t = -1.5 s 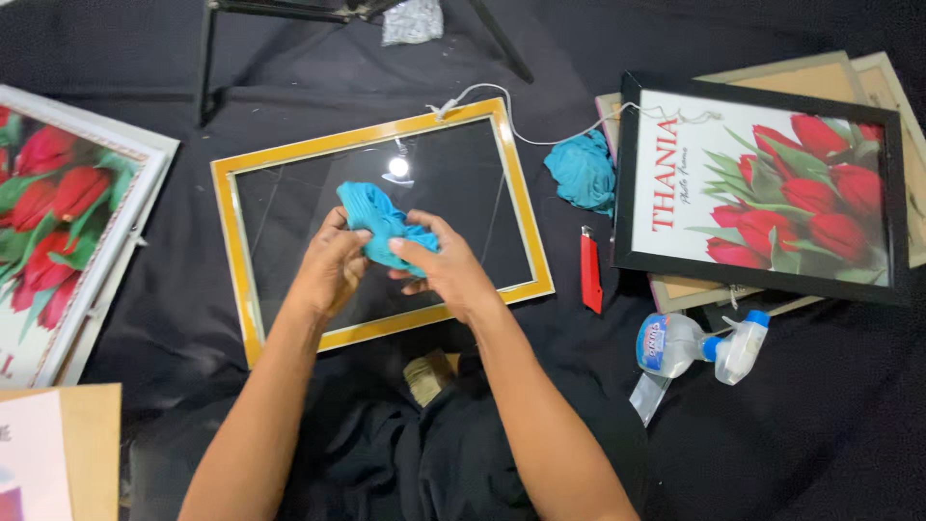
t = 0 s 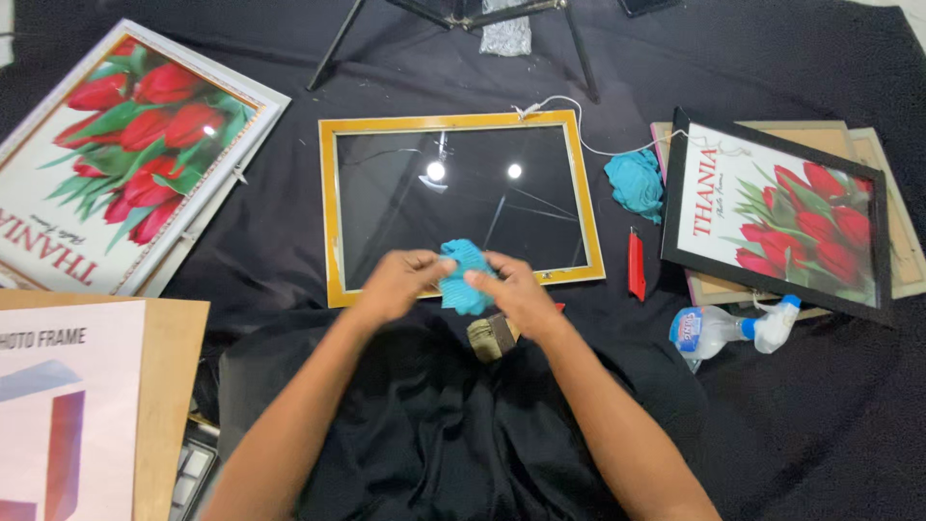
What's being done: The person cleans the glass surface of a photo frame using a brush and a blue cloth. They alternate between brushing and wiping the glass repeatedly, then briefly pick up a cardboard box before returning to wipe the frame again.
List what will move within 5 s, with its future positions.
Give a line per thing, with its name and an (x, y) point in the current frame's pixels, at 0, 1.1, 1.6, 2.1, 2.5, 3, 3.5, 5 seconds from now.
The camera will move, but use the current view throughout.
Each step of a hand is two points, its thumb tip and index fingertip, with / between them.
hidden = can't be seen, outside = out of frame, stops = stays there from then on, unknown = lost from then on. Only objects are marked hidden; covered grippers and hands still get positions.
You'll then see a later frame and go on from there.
blue wiping cloth: (463, 276) (547, 228) (381, 249) (566, 189) (352, 219) (568, 159) (375, 173) (601, 248)
left hand: (447, 262)/(450, 263) (357, 244)/(335, 237) (356, 239)/(339, 244) (356, 239)/(335, 229) (345, 247)/(332, 235) (347, 249)/(328, 235) (361, 242)/(345, 229) (360, 243)/(344, 221)
right hand: (474, 273)/(465, 263) (551, 229)/(557, 220) (359, 278)/(352, 256) (568, 191)/(575, 176) (358, 243)/(350, 223) (570, 160)/(577, 148) (376, 176)/(372, 158) (601, 249)/(603, 233)

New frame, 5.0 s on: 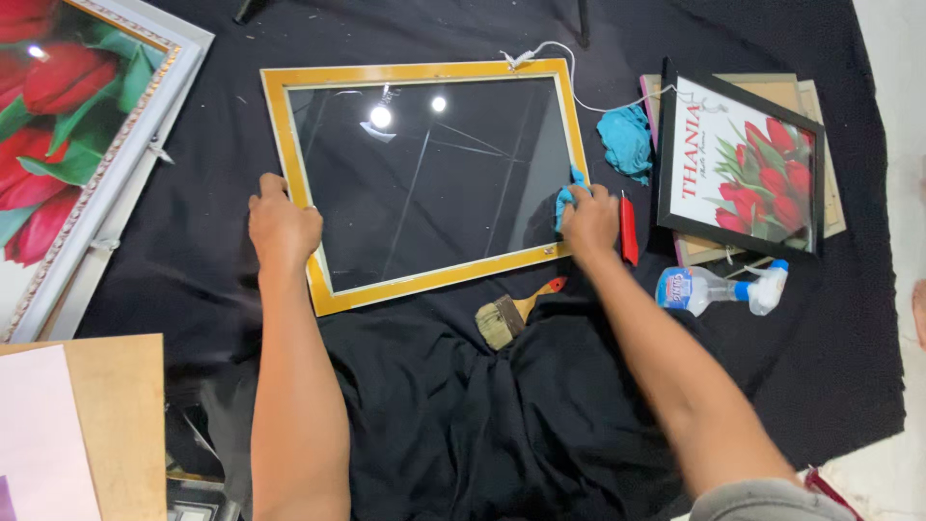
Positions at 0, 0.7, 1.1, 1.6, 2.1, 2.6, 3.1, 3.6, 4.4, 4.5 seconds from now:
blue wiping cloth: (569, 203) (495, 179) (437, 172) (473, 127) (382, 128) (479, 86) (523, 234) (556, 252) (619, 284) (619, 284)
white PHOTO FRAME paper sheet: (36, 441) (36, 441) (36, 441) (36, 441) (36, 441) (36, 441) (36, 441) (36, 441) (36, 441) outside
left hand: (306, 211)/(281, 186) (301, 214)/(272, 191) (319, 204)/(286, 188) (298, 212)/(272, 198) (302, 216)/(279, 199) (296, 219)/(270, 202) (300, 194)/(270, 175) (267, 232)/(253, 233) (93, 449)/(91, 459) (50, 471)/(40, 477)
right hand: (569, 204)/(571, 188) (501, 195)/(500, 182) (437, 192)/(433, 180) (476, 169)/(473, 153) (343, 172)/(336, 162) (475, 150)/(468, 113) (524, 218)/(507, 202) (535, 257)/(532, 239) (514, 252)/(510, 229) (513, 250)/(509, 229)

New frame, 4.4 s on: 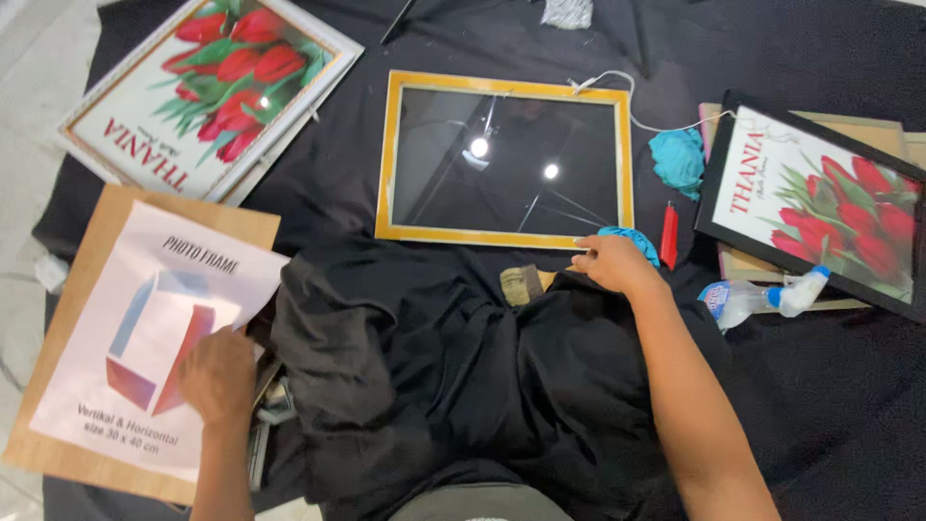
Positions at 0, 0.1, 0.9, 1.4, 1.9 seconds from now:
white PHOTO FRAME paper sheet: (156, 340) (148, 339) (245, 243) (427, 248) (466, 208)
left hand: (233, 329)/(230, 337) (207, 332)/(201, 335) (302, 292)/(300, 277) (475, 311)/(481, 296) (453, 290)/(462, 262)
right hand: (577, 261)/(578, 243) (576, 260)/(577, 243) (515, 259)/(509, 257) (512, 249)/(509, 247) (565, 227)/(559, 221)

